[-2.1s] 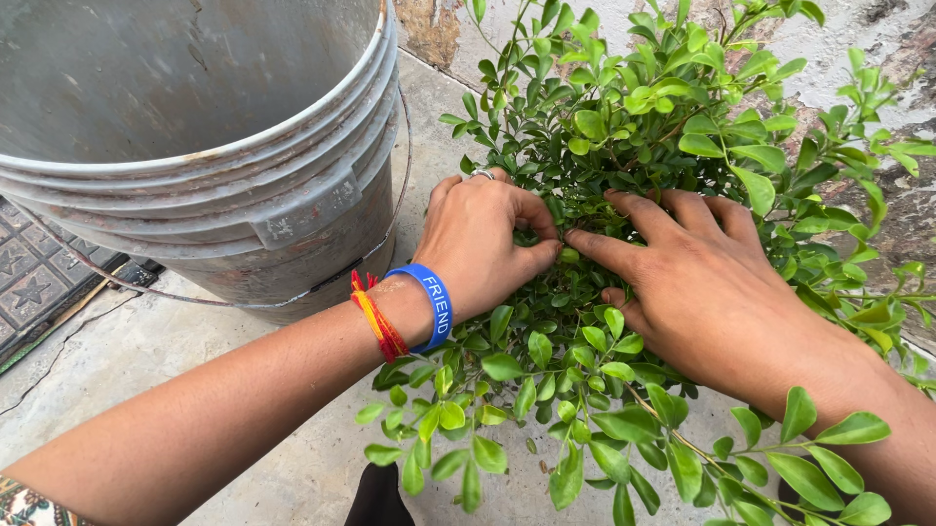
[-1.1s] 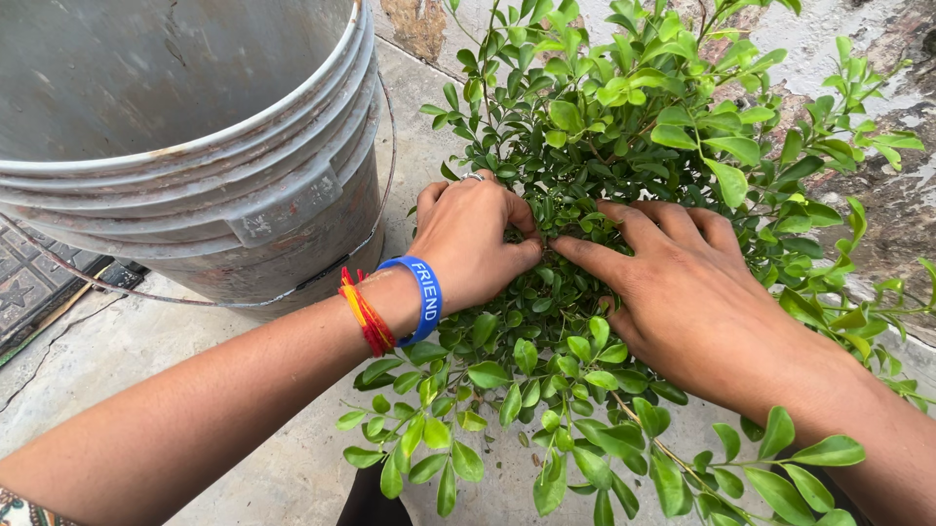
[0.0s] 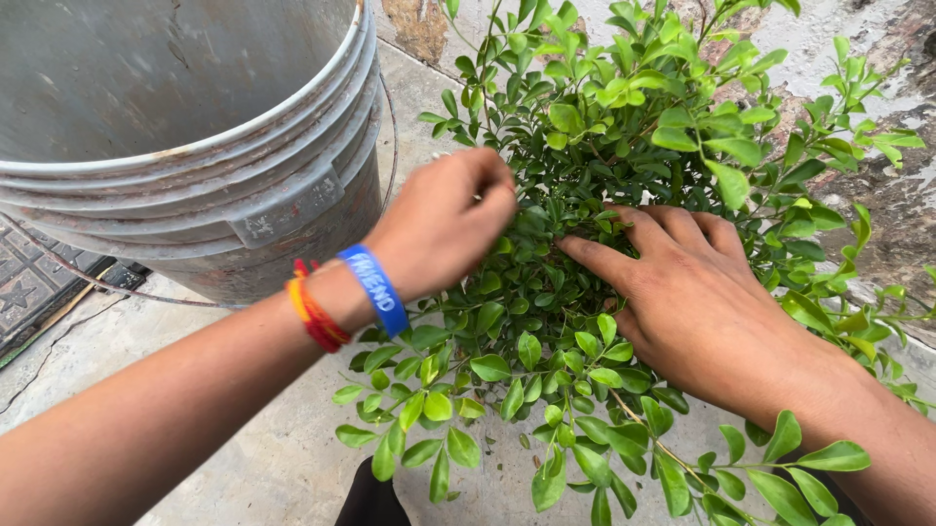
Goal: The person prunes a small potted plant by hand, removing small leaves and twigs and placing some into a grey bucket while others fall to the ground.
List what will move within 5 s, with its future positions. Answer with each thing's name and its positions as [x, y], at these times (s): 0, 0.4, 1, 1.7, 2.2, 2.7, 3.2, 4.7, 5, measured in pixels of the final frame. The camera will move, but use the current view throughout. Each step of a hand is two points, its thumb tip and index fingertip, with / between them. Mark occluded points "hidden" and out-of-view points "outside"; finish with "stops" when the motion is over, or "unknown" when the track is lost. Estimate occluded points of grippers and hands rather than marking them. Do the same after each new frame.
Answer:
left hand: [502, 189]/[503, 197] [441, 214]/[410, 227] [445, 154]/[444, 106] [554, 149]/[568, 22] [648, 323]/[722, 241] [618, 412]/[707, 332] [623, 319]/[651, 237] [490, 161]/[474, 162] [468, 183]/[473, 134]
right hand: [630, 310]/[567, 235] [635, 312]/[573, 240] [641, 315]/[581, 246] [784, 163]/[758, 144] [720, 140]/[716, 57] [706, 242]/[699, 223] [735, 319]/[692, 269] [641, 353]/[621, 291] [639, 352]/[622, 296]

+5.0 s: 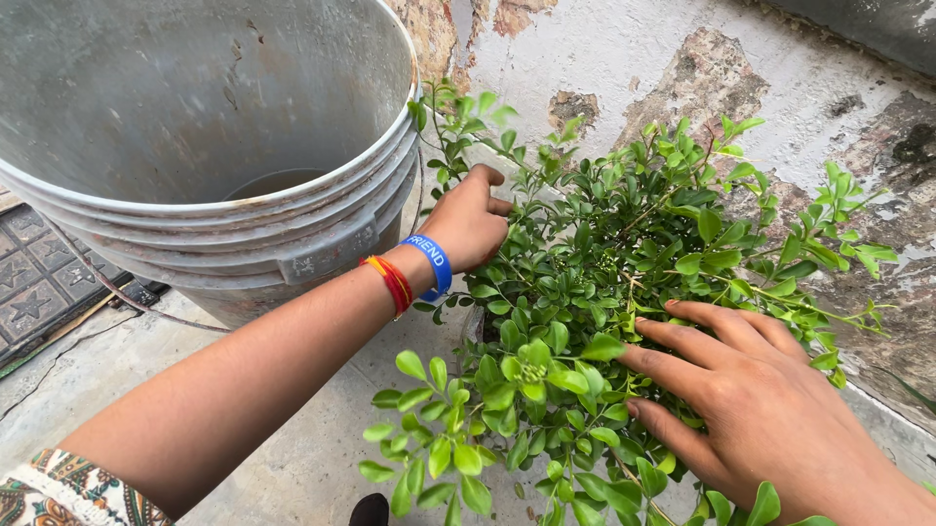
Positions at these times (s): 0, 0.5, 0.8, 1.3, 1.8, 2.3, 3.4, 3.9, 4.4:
small green leaf: hidden hidden hidden hidden hidden hidden [553, 241] [507, 223] [439, 315]
left hand: [488, 228]/[495, 181] [514, 229]/[523, 201] [516, 236]/[529, 206] [525, 242]/[531, 214] [526, 240]/[530, 223] [521, 245]/[540, 226] [553, 243]/[544, 227] [502, 227]/[495, 215] [404, 333]/[418, 312]
right hand: [643, 408]/[629, 352] [640, 411]/[631, 356] [636, 394]/[630, 331] [602, 297]/[552, 232] [602, 304]/[550, 249] [591, 322]/[568, 260] [600, 337]/[574, 268] [606, 337]/[579, 266] [602, 342]/[589, 276]

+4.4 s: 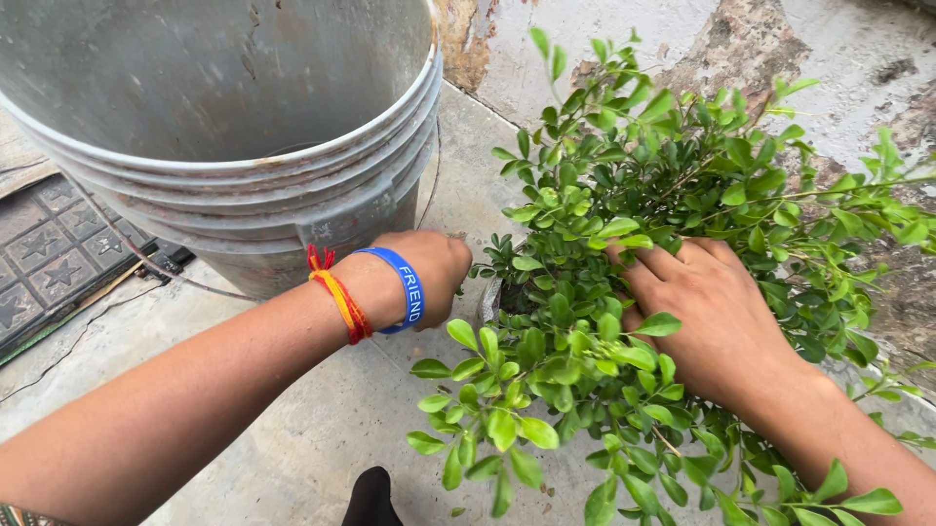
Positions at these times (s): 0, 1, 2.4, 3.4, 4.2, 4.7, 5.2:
left hand: [425, 307]/[438, 287] [607, 311]/[647, 239] [555, 137]/[566, 124] [528, 350]/[594, 191] [795, 374]/[737, 330] outside/[801, 525] [599, 419]/[695, 291]
right hand: [627, 315]/[615, 247] [675, 401]/[632, 330] [715, 467]/[686, 325] [803, 503]/[696, 392] [838, 356]/[819, 314] outside [789, 299]/[824, 213]

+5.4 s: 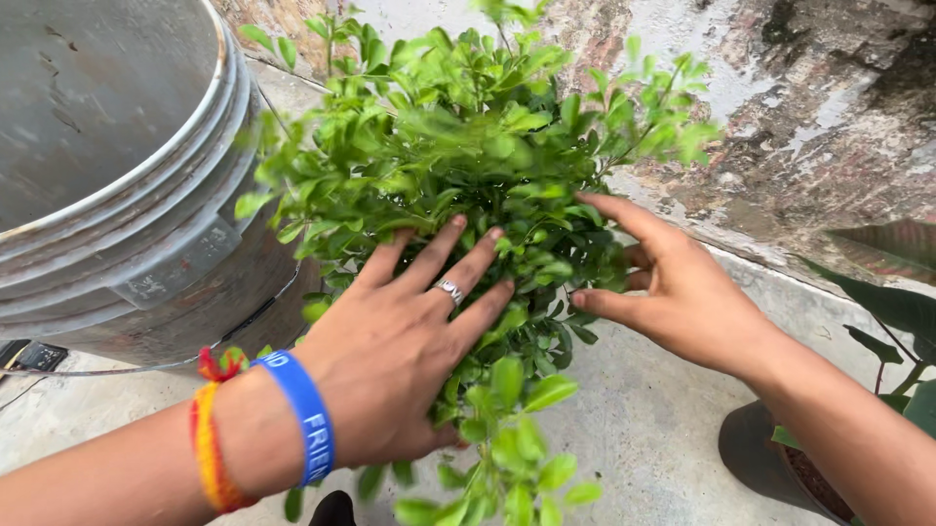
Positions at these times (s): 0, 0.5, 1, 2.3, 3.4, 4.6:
left hand: [458, 444]/[506, 276] [483, 467]/[544, 386] [604, 327]/[732, 197] [476, 339]/[454, 166] [459, 331]/[446, 200] [454, 335]/[475, 223]
right hand: [574, 303]/[572, 199] [613, 288]/[588, 208] [532, 394]/[509, 366] [634, 349]/[602, 297] [503, 277]/[473, 239] [539, 195]/[608, 84]

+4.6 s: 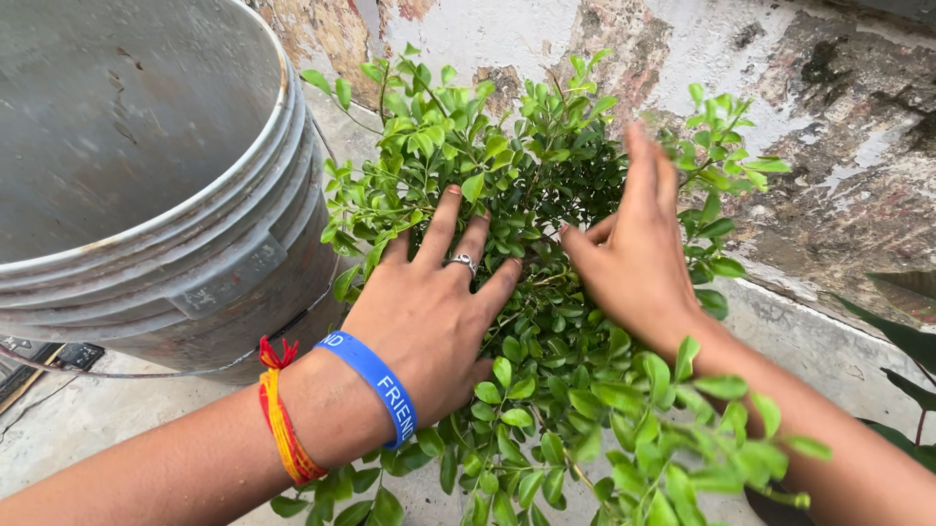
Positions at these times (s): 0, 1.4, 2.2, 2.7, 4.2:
left hand: [483, 369]/[509, 257] [583, 302]/[491, 257] [516, 240]/[543, 215] [505, 265]/[536, 251] [536, 185]/[526, 168]
right hand: [572, 229]/[646, 123] [576, 191]/[575, 141] [570, 275]/[554, 244] [593, 183]/[592, 163] [569, 222]/[557, 165]

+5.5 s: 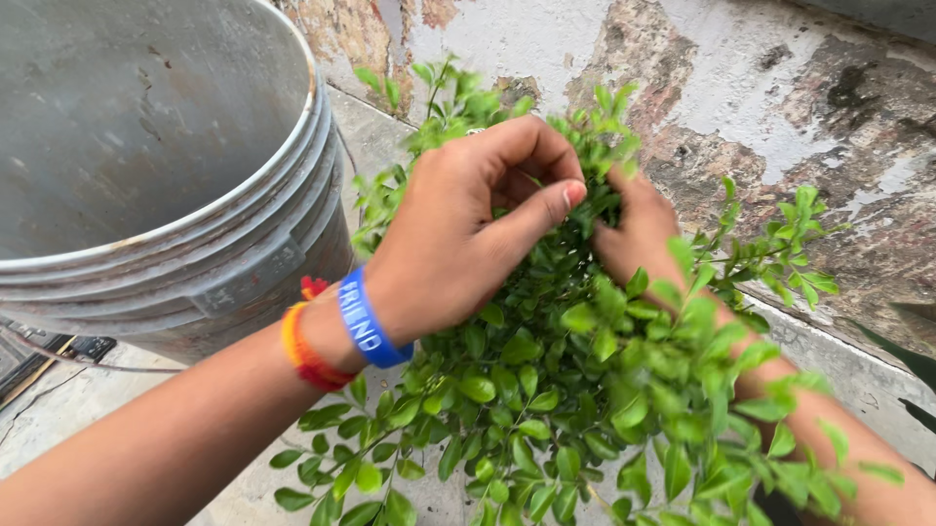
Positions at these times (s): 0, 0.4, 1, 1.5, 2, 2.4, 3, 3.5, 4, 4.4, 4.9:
small leafy twig: [579, 197] [409, 158] [362, 329] hidden hidden hidden hidden hidden hidden hidden hidden
left hand: [571, 190]/[562, 185] [394, 163]/[390, 161] [342, 326]/[341, 314] [585, 342]/[621, 270] [504, 286]/[501, 154] [499, 297]/[485, 172] [496, 264]/[439, 270] [476, 256]/[433, 275] [428, 232]/[445, 213] [446, 230]/[454, 219] [511, 243]/[479, 197]
right hand: [590, 215]/[597, 176] [607, 229]/[616, 162] [559, 361]/[532, 286] [541, 396]/[532, 346] [540, 371]/[533, 344] [541, 364]/[544, 355] [541, 364]/[542, 353] [544, 358]/[547, 349] [532, 348]/[520, 276] [541, 374]/[517, 329] [541, 371]/[521, 329]

